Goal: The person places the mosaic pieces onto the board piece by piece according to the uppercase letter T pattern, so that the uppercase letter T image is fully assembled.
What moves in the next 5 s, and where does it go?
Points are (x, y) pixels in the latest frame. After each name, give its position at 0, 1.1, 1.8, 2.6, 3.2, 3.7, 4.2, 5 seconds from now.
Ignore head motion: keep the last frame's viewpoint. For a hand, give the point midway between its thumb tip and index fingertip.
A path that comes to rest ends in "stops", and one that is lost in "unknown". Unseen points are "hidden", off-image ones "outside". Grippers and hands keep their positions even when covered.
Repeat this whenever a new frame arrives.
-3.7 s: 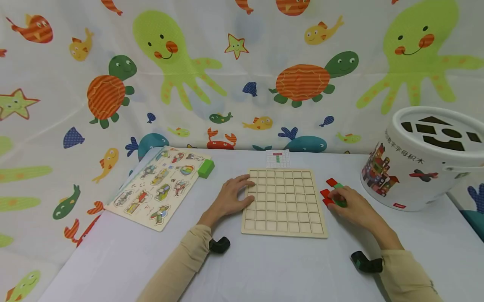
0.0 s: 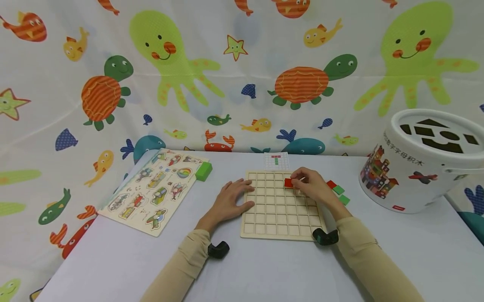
red square mosaic tile: (289, 183) (274, 182) (270, 183) stops
right hand: (288, 181) (272, 179) (269, 180) (272, 182) (297, 181) (315, 191) (321, 196) (323, 195)

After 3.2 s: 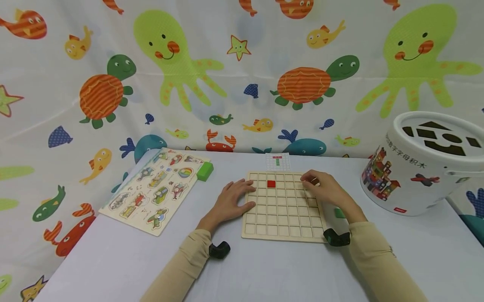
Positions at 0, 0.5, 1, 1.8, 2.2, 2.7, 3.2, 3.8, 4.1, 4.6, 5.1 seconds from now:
red square mosaic tile: hidden hidden (325, 196) (325, 196) (324, 190) (310, 185) (297, 181) (285, 182) (283, 183) stops
right hand: (299, 182) (317, 192) (322, 197) (325, 196) (324, 189) (310, 182) (297, 180) (285, 180) (283, 181) stops

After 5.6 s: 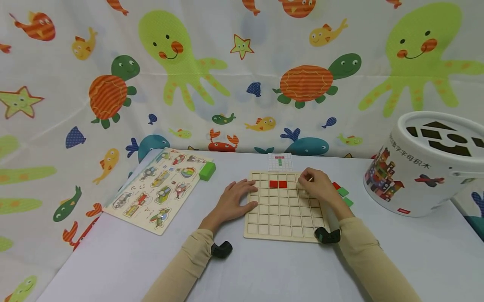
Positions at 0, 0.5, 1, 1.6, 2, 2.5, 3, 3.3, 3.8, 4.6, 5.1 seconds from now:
red square mosaic tile: (336, 185) (336, 185) (335, 185) (335, 186) (334, 186) (331, 185) (318, 181) (311, 183) (300, 183) (293, 184) (292, 185)
right hand: (296, 181) (321, 182) (331, 184) (330, 185) (330, 186) (330, 180) (319, 178) (310, 178) (300, 180) (293, 181) (291, 183)

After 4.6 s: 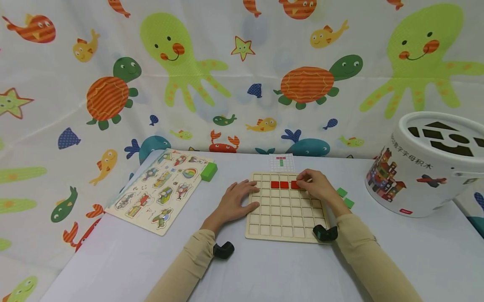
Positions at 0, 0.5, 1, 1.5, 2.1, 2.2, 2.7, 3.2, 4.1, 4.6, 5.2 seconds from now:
green square mosaic tile: (345, 214) (345, 214) (345, 214) (345, 214) (345, 214) (345, 214) (345, 214) (345, 215) (329, 203) (316, 198) (304, 195)
right hand: (294, 181) (292, 183) (293, 183) (307, 186) (324, 197) (326, 198) (335, 212) (340, 218) (327, 200) (314, 195) (303, 193)

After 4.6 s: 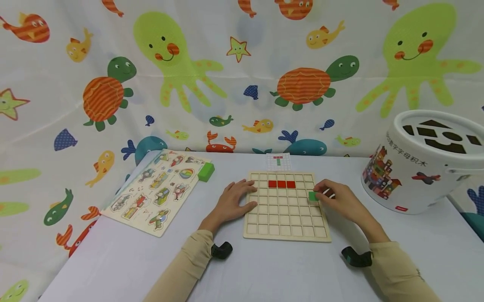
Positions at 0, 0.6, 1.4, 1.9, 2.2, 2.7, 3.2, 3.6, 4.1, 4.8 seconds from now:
green square mosaic tile: (313, 196) (302, 194) (292, 193) (289, 192) (286, 191) stops
right hand: (311, 193) (300, 192) (290, 191) (287, 188) (285, 187) (283, 191) (302, 193) (332, 197) (339, 201) (340, 198)

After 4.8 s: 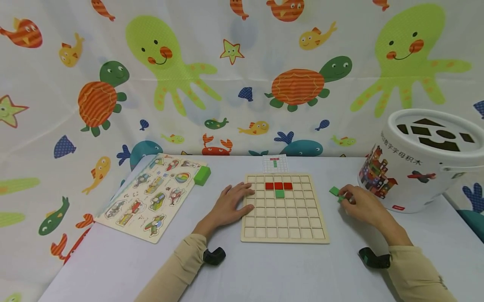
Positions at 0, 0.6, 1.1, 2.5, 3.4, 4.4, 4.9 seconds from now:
green square mosaic tile: (343, 200) (338, 198) (319, 199) (291, 200) (282, 201) stops
right hand: (337, 199) (335, 198) (318, 197) (290, 197) (280, 200) stops

